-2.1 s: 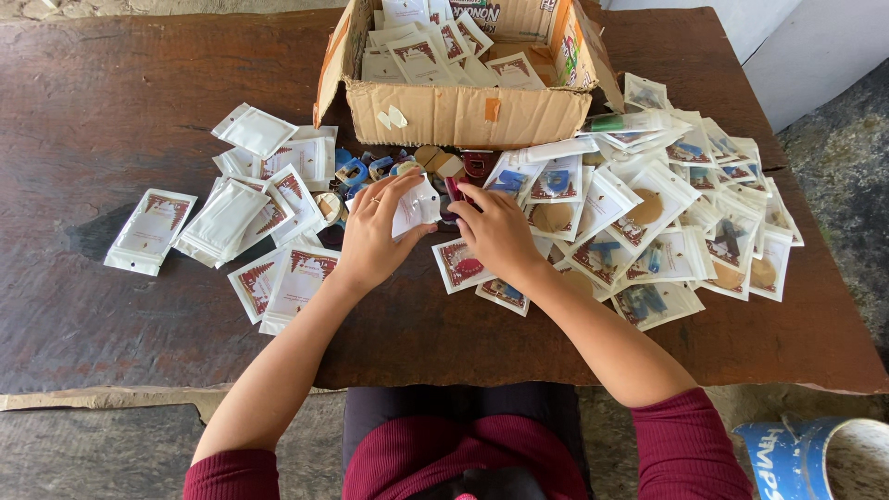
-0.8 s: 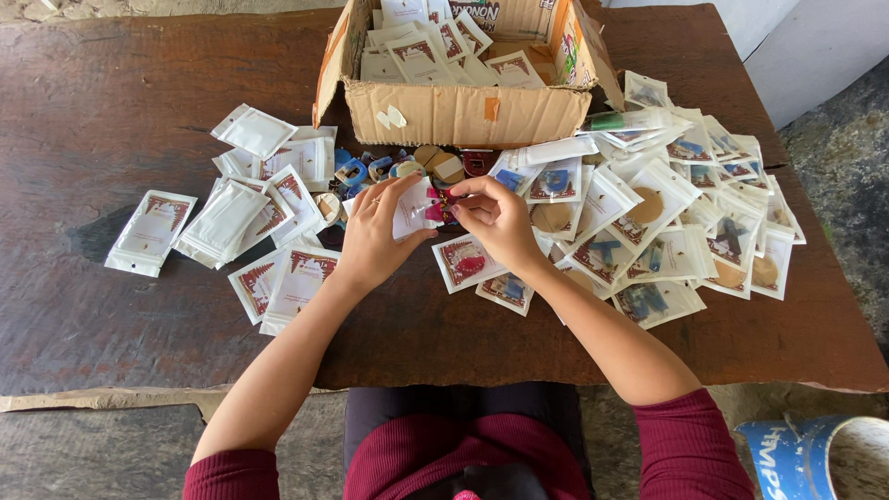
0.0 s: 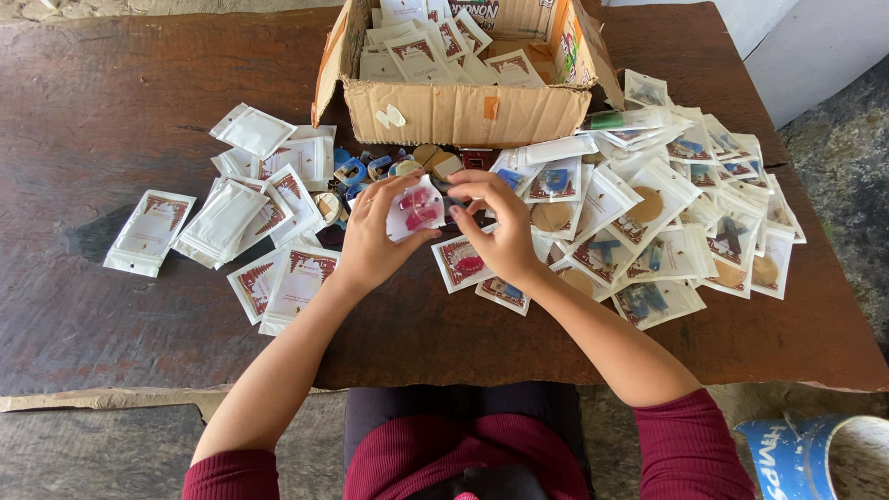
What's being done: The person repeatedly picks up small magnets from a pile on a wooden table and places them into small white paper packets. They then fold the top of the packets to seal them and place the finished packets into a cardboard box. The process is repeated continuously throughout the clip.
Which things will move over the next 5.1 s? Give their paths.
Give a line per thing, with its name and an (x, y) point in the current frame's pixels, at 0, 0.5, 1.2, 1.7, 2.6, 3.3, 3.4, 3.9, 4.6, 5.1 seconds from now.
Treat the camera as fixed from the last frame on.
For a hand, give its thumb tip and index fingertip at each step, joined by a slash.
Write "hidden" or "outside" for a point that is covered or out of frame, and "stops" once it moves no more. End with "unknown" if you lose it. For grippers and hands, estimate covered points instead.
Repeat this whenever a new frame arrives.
white packet with maroon print: (415, 210) (398, 207) (435, 236) (435, 238) (463, 268) (490, 265) stops
red letter magnet: (418, 208) (394, 215) (435, 251) (437, 253) hidden (517, 254) stops
white packet with maroon print: hidden hidden hidden hidden hidden hidden hidden hidden (338, 143) (405, 181)
left hand: (440, 230)/(417, 179) (425, 217)/(383, 181) (416, 207)/(388, 185) (419, 208)/(394, 198) (343, 229)/(337, 183) (395, 200)/(392, 180) (401, 206)/(399, 182) (374, 201)/(375, 181) (347, 181)/(353, 159) (441, 240)/(432, 191)
right hand: (451, 202)/(448, 191) (427, 240)/(423, 225) (454, 202)/(461, 206) (455, 201)/(466, 212) (467, 229)/(454, 233) (439, 235)/(417, 217) (436, 234)/(424, 216) (443, 230)/(433, 215) (441, 232)/(428, 218) (440, 226)/(429, 205)

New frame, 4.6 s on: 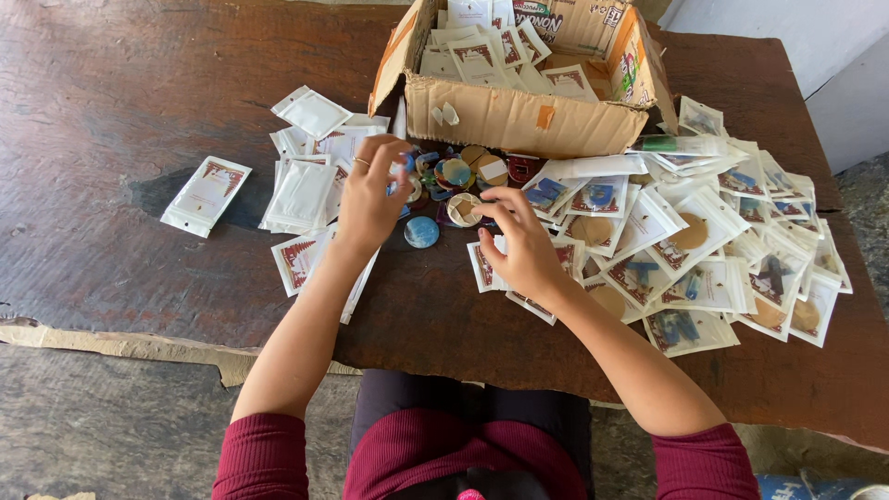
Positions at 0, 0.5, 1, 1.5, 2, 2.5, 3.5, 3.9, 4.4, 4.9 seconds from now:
white packet with maroon print: (399, 132) (458, 176) (461, 207) (461, 209) (445, 190) (436, 182) (455, 208) (479, 194) (493, 188) (479, 187)
round wooden magnet: (464, 210) (461, 214) (464, 213) (467, 213) (470, 212) (471, 223) (484, 207) (498, 188) (516, 177) (500, 183)
left hand: (401, 169)/(411, 149) (485, 238)/(485, 188) (490, 241)/(490, 188) (484, 240)/(488, 189) (465, 205)/(449, 163) (462, 196)/(437, 158) (482, 242)/(468, 176) (495, 228)/(495, 156) (522, 209)/(504, 160) (512, 206)/(494, 166)
right hand: (484, 231)/(473, 215) (484, 224)/(478, 202) (497, 214)/(493, 205) (494, 216)/(505, 201) (483, 222)/(475, 210) (483, 232)/(470, 228) (507, 213)/(493, 214) (523, 206)/(518, 199) (529, 187)/(541, 174) (521, 193)/(527, 187)

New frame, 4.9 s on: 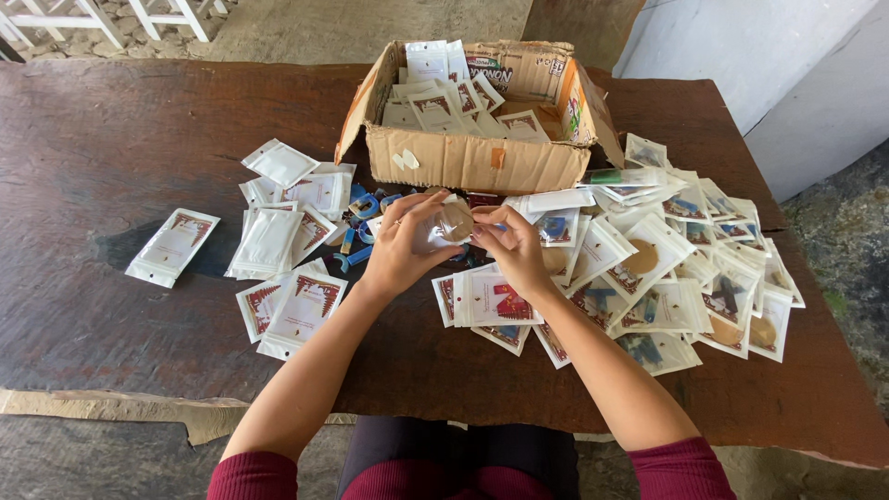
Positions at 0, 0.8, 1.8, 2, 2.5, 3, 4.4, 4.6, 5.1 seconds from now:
white packet with maroon print: (432, 226) (436, 227) (439, 238) (445, 231) (460, 246) (464, 250) (438, 301) stops
round wooden magnet: (454, 222) (442, 229) (432, 246) (429, 245) (460, 265) (464, 266) (424, 301) stops
white packet with maroon print: (301, 312) (301, 312) (301, 312) (301, 312) (301, 312) (301, 312) (301, 312) (303, 313) (439, 189)
left hand: (462, 243)/(441, 206) (472, 242)/(449, 203) (469, 247)/(461, 225) (473, 249)/(448, 201) (457, 217)/(459, 227) (452, 217)/(447, 233) (328, 306)/(312, 283) (309, 329)/(285, 302) (440, 224)/(418, 172)
right hand: (475, 230)/(481, 224) (467, 237)/(468, 226) (450, 255)/(443, 241) (462, 241)/(470, 218) (473, 233)/(474, 221) (485, 226)/(475, 226) (474, 234)/(465, 227) (464, 240)/(454, 233) (472, 233)/(476, 209)

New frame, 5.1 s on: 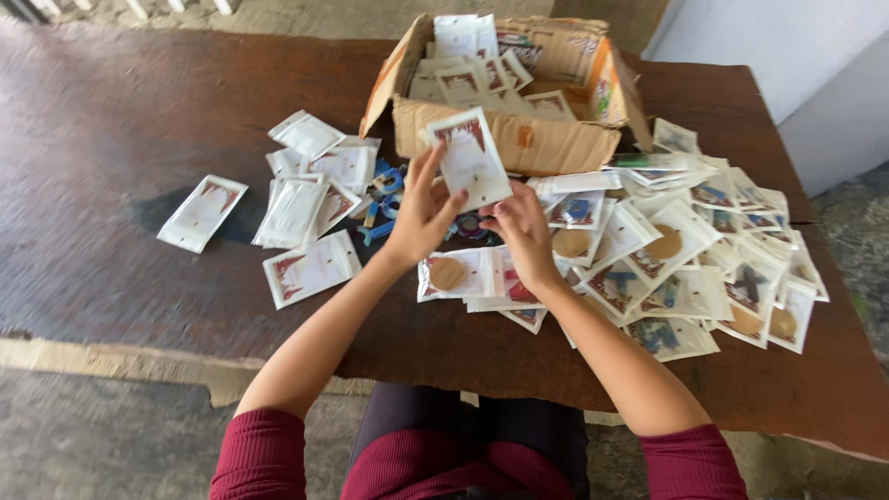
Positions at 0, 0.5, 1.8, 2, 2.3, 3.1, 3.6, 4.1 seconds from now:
white packet with maroon print: (468, 158) (463, 208) (458, 210) (437, 189) (438, 188) (452, 202) (455, 202) (460, 210)
teal and purple ring magnet: (472, 225) (472, 225) (472, 225) (472, 225) (470, 225) (494, 196) (485, 200) (463, 218)
left hand: (467, 195)/(447, 143) (492, 251)/(476, 182) (489, 247)/(475, 196) (460, 209)/(432, 167) (461, 208)/(432, 169) (470, 234)/(451, 181) (473, 232)/(448, 179) (481, 241)/(462, 190)
right hand: (497, 206)/(502, 182) (486, 211)/(486, 209) (474, 221)/(459, 227) (492, 209)/(481, 202) (480, 234)/(474, 228) (511, 194)/(506, 187) (500, 198)/(498, 190) (490, 206)/(482, 204)

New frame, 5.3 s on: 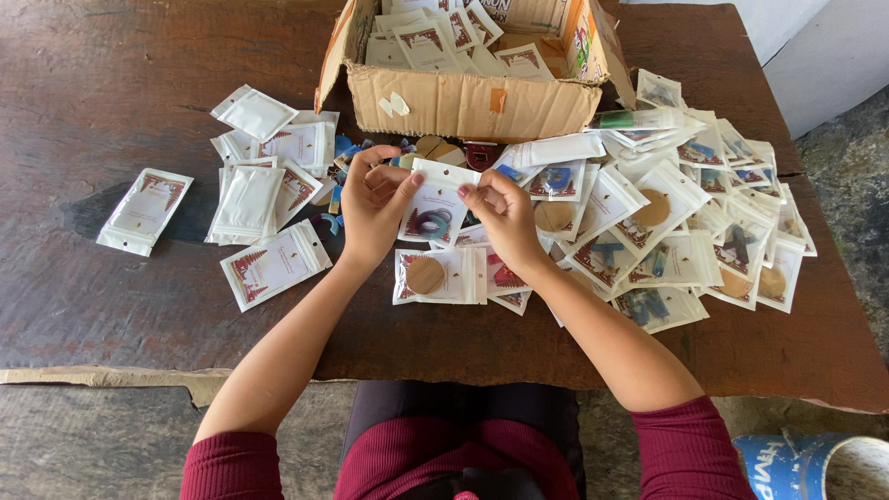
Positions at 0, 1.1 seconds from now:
white packet with maroon print: (438, 204) (413, 267)
teal and purple ring magnet: (433, 224) (396, 272)
left hand: (418, 177)/(396, 150) (443, 243)/(456, 238)
right hand: (459, 186)/(468, 197) (493, 174)/(470, 171)

